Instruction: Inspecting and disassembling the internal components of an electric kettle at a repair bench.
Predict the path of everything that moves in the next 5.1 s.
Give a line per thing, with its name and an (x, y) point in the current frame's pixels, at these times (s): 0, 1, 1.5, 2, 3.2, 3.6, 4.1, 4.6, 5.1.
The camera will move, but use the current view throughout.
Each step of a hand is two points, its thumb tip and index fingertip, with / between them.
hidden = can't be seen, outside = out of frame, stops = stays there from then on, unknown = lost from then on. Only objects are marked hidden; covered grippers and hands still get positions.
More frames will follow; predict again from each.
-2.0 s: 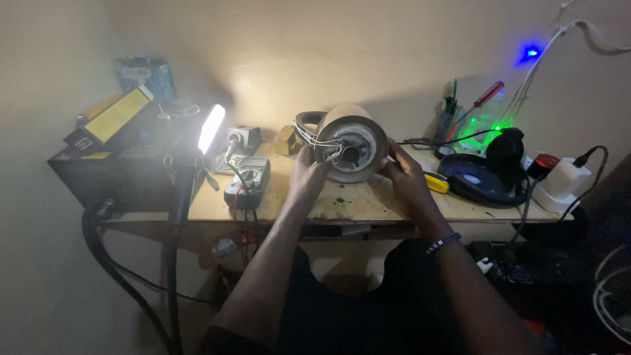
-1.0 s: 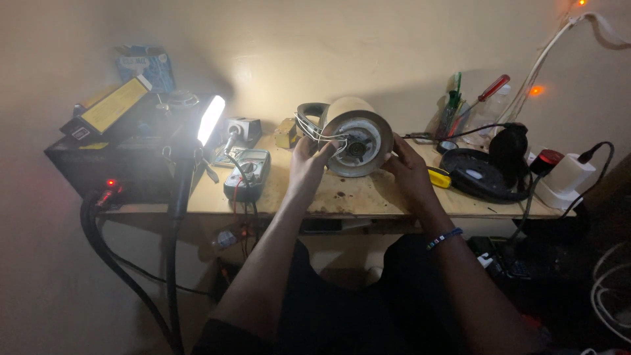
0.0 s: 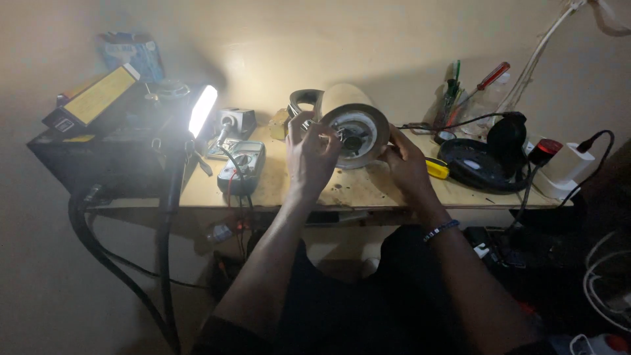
stainless steel electric kettle: (350, 126) (347, 128) (345, 129) (342, 134) (347, 131) (359, 113) (350, 113) stops
left hand: (337, 136)/(330, 133) (330, 138)/(328, 139) (327, 136)/(327, 138) (326, 131)/(324, 137) (324, 137)/(325, 139) (347, 139)/(330, 127) (326, 134)/(310, 126) (350, 150)/(332, 139) (372, 167)/(346, 167)
right hand: (384, 145)/(386, 119) (382, 145)/(385, 119) (380, 144)/(382, 120) (381, 141)/(385, 123) (377, 146)/(382, 122) (382, 151)/(389, 124) (384, 151)/(383, 119) (378, 161)/(384, 124) (380, 162)/(378, 127)

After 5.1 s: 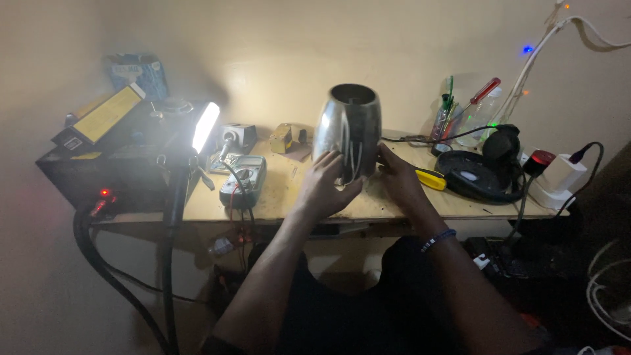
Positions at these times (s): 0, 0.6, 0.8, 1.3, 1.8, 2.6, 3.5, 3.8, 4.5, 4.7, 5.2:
yellow and black screwdriver: (428, 178) (428, 178) (428, 178) (428, 178) (402, 168) (451, 79) (393, 82) (381, 82) (378, 85) (382, 82) (385, 77)
left hand: (370, 178)/(345, 178) (366, 180)/(350, 175) (367, 178)/(348, 174) (362, 172)/(345, 169) (357, 158)/(341, 171) stops
right hand: (378, 173)/(375, 138) (377, 172)/(376, 135) (377, 171)/(375, 138) (394, 157)/(392, 148) (405, 176)/(409, 165) (468, 53)/(505, 33) (402, 65)/(416, 38) (381, 70)/(397, 36) (360, 71)/(382, 56) (386, 38)/(401, 38) (368, 90)/(395, 24)

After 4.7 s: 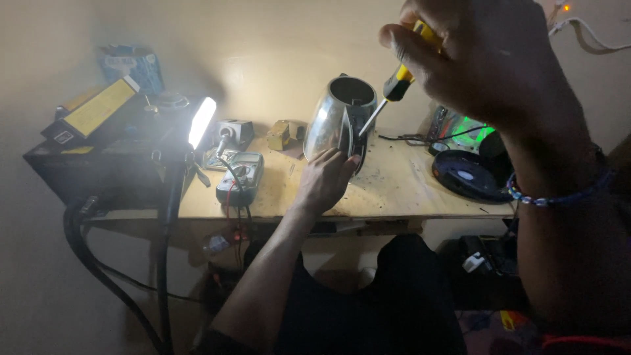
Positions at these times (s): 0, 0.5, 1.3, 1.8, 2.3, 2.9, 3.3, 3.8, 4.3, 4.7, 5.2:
yellow and black screwdriver: (404, 74) (408, 70) (402, 82) (402, 80) (426, 73) (441, 147) (399, 179) (398, 174) stops
red-handled screwdriver: (474, 100) (474, 100) (474, 100) (474, 100) (474, 100) (474, 100) (474, 100) (472, 102) (490, 77) (452, 61) (421, 72)
right hand: (393, 33)/(408, 33) (374, 86)/(403, 19) (404, 45)/(391, 32) (398, 31)/(397, 38) (445, 54)/(434, 54) (431, 139)/(436, 138) (402, 159)/(401, 158) (454, 117)/(456, 117) (476, 65)/(479, 76) (449, 45)/(493, 1) (412, 71)/(437, 33)

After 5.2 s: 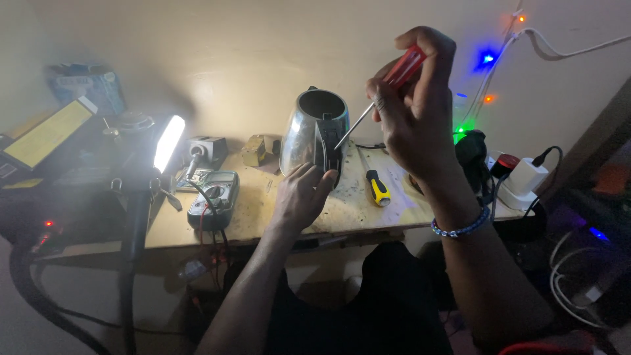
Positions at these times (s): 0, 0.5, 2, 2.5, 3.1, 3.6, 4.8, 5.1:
red-handled screwdriver: (386, 88) (368, 98) (362, 112) (375, 110) (355, 103) (349, 109) (361, 102) (354, 108)
right hand: (379, 86)/(400, 48) (333, 84)/(367, 80) (358, 94)/(344, 92) (346, 110)/(369, 95) (343, 110)/(345, 81) (355, 99)/(340, 86) (343, 80)/(364, 66) (374, 107)/(350, 88)

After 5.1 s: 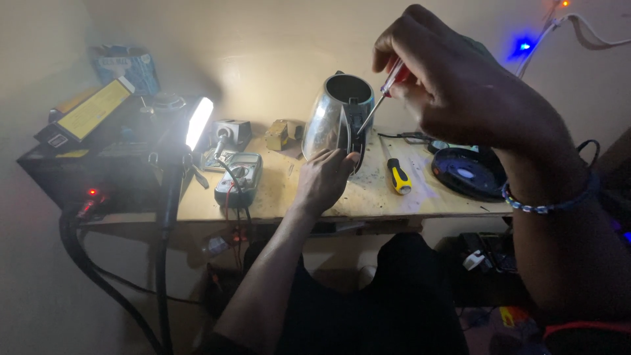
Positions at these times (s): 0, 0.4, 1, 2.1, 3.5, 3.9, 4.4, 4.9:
red-handled screwdriver: (388, 88) (391, 85) (389, 85) (400, 85) (395, 83) (391, 85) (401, 85) (403, 86)
right hand: (406, 90)/(383, 70) (401, 81)/(383, 60) (387, 97)/(383, 69) (383, 58)/(397, 62) (366, 87)/(391, 46) (374, 107)/(387, 54) (376, 77)/(397, 55) (403, 86)/(405, 80)

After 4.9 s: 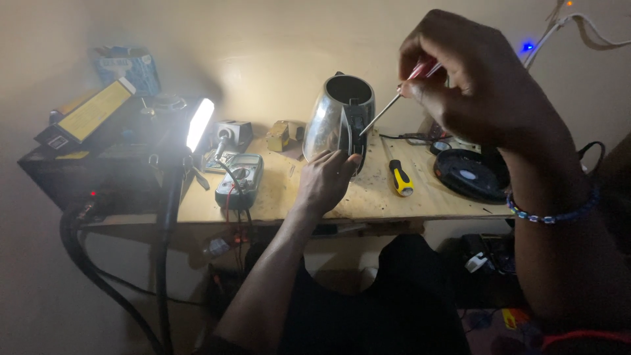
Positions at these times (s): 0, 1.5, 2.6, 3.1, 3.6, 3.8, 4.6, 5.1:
red-handled screwdriver: (406, 87) hidden hidden hidden hidden hidden (421, 172) (421, 172)
small black plastic part: hidden hidden (356, 136) (360, 137) (374, 143) (374, 163) (367, 178) (370, 173)
left hand: (357, 158)/(342, 171) (353, 159)/(343, 174) (349, 156)/(343, 174) (350, 158)/(343, 173) (351, 156)/(344, 172) (350, 155)/(341, 171) (350, 152)/(341, 164) (331, 143)/(337, 157)
right hand: (406, 87)/(408, 81) (362, 142)/(358, 111) (361, 141)/(361, 132) (359, 142)/(365, 133) (373, 147)/(384, 139) (375, 161)/(380, 156) (364, 184)/(368, 178) (372, 185)/(377, 175)

